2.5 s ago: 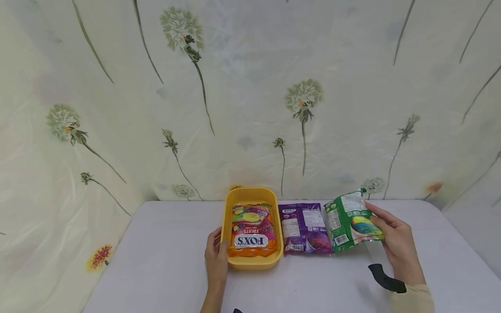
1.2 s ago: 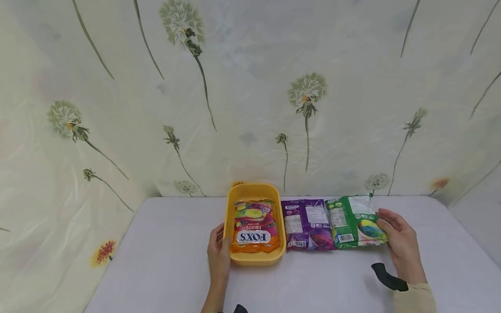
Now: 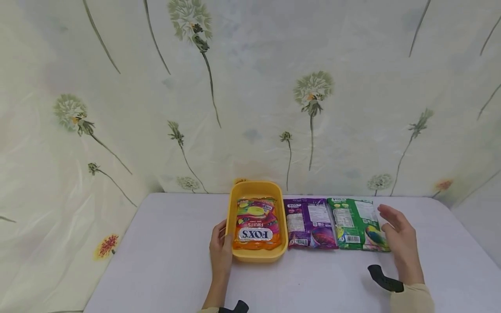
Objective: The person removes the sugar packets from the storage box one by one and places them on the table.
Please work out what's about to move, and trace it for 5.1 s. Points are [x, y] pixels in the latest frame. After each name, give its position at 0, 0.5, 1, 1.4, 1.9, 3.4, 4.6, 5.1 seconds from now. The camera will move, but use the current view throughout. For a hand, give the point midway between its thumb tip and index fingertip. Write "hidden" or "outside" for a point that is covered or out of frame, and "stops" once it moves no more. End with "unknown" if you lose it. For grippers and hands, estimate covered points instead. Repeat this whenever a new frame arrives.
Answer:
right hand: [388, 211] [380, 209] [365, 209] [358, 207] [345, 207] [324, 211] [293, 222] [285, 225]

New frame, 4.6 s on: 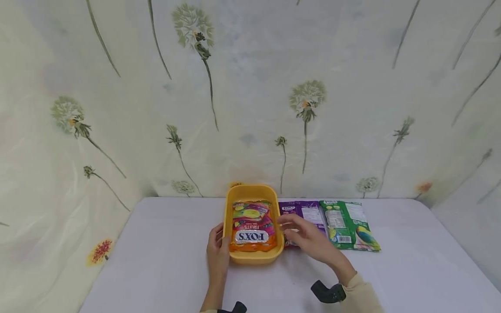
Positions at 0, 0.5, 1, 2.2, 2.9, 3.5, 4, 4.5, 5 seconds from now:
right hand: [289, 223] [281, 226] [275, 225] [267, 227] [267, 224] [263, 227] [263, 225] [267, 222] [270, 218]

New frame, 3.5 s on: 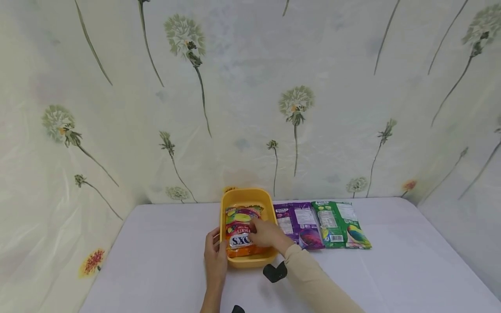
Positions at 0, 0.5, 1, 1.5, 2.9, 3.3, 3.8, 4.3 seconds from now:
orange Fox's candy packet: [245, 230] [245, 230] [245, 229] [246, 229] [250, 228] [251, 228] [259, 228] [264, 230]
right hand: [258, 230] [258, 227] [261, 224] [264, 220] [270, 218] [273, 216] [278, 216] [283, 218]

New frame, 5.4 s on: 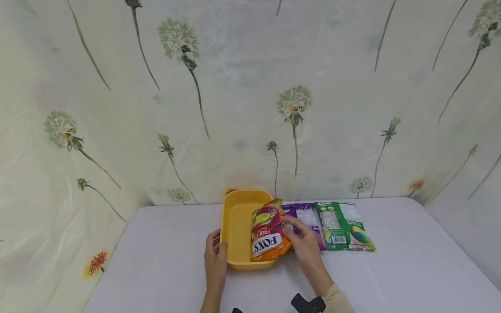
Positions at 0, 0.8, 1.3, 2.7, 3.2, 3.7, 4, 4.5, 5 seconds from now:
orange Fox's candy packet: [270, 230] [279, 229] [282, 231] [289, 252] [292, 257] [300, 263] [305, 266] [306, 269] [303, 275]
right hand: [291, 220] [303, 218] [306, 220] [315, 238] [319, 243] [326, 247] [332, 250] [334, 257] [330, 263]

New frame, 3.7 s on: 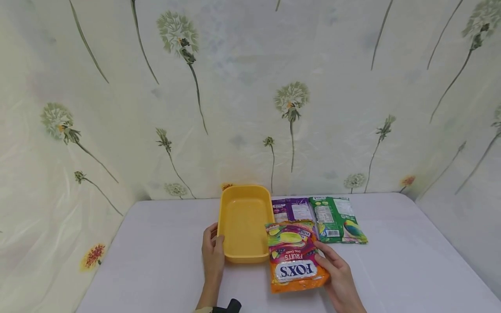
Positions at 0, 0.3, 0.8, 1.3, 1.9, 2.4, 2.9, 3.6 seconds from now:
orange Fox's candy packet: [295, 256] [300, 258] [301, 262] [298, 267] stops
right hand: [320, 240] [326, 243] [328, 250] [324, 256] [327, 260] [331, 258] stops

